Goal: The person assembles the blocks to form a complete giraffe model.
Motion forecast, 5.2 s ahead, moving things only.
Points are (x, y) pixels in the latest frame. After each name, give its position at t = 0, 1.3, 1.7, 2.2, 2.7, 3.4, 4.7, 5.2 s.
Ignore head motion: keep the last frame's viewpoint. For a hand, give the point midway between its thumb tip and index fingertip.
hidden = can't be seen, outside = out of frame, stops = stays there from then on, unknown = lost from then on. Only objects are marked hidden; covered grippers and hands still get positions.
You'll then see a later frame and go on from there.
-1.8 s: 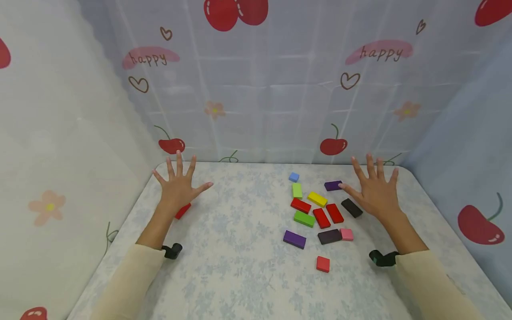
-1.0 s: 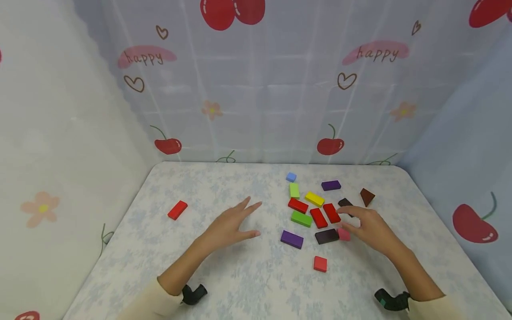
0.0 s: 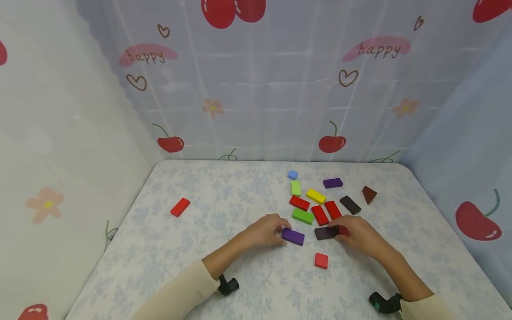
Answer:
purple rectangular block: (293, 236) (237, 222) stops
black rectangular block: (326, 233) (266, 242) (253, 244) (248, 242) (245, 239) (233, 232) stops
left hand: (291, 238) (234, 223) (230, 223) (229, 214) (232, 217) stops
right hand: (334, 234) (274, 244) (262, 247) (256, 245) (253, 241) (240, 235) (247, 222) (296, 210)

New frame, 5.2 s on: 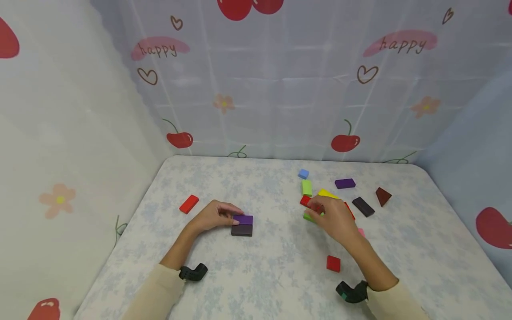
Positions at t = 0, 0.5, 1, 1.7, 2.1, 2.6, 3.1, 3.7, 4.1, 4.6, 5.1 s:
red rectangular block: (332, 217) (332, 217) (331, 216) (328, 208) (306, 216) (282, 224) (271, 227) (269, 224) (264, 223) stops
right hand: (309, 211) (335, 211) (331, 217) (328, 210) (309, 219) (285, 226) (273, 228) (275, 226) (271, 224) (267, 224) (286, 216)

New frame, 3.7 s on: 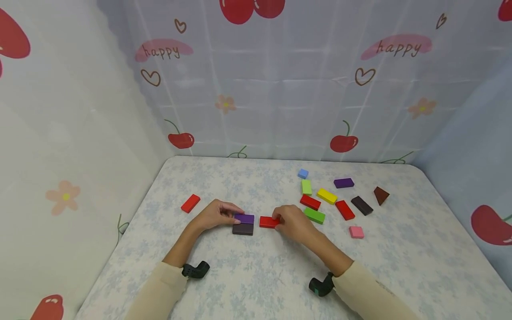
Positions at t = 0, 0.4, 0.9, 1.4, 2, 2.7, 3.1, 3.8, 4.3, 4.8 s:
green rectangular block: (314, 215) (314, 215) (314, 215) (314, 215) (314, 215) (310, 215) (297, 218) (273, 233) (269, 234) (265, 232)
right hand: (276, 225) (271, 223) (268, 223) (286, 215) (318, 214) (318, 217) (305, 222) (280, 236) (280, 240) (274, 237)

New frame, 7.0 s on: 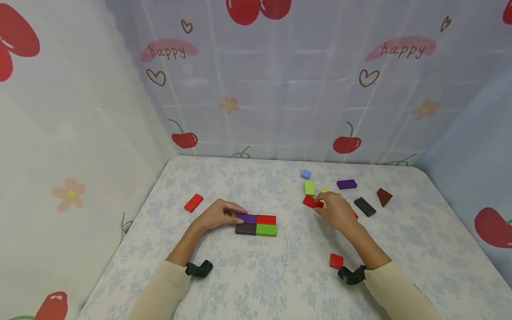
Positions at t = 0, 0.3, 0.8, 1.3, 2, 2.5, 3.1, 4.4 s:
red rectangular block: (313, 203) (311, 205) (309, 207) (297, 212) (267, 236) (246, 254) (245, 257) (238, 244)
right hand: (317, 207) (316, 211) (311, 209) (298, 216) (267, 241) (247, 259) (249, 265) (241, 251)

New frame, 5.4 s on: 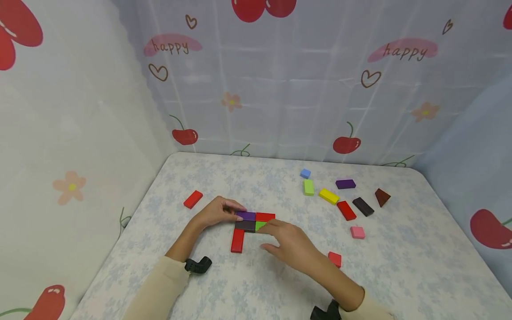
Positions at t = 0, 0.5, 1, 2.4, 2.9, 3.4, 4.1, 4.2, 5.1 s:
red rectangular block: (346, 211) (346, 211) (346, 211) (329, 209) (301, 224) (288, 248) (283, 249) (281, 249) (271, 243)
right hand: (262, 241) (311, 210) (343, 200) (331, 210) (304, 226) (290, 250) (286, 253) (283, 254) (273, 250)

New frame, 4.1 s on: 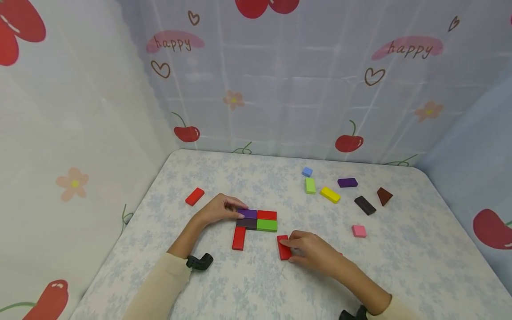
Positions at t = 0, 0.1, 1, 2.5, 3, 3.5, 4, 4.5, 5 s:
red rectangular block: (284, 247) (282, 248) (272, 242) stops
pink square block: (359, 231) (359, 231) (359, 231) (359, 231) (359, 231) (358, 231) (346, 226) (309, 235) (268, 256)
right hand: (287, 252) (284, 252) (274, 248) (309, 229) (345, 228) (358, 233) (348, 228) (311, 239) (268, 259)

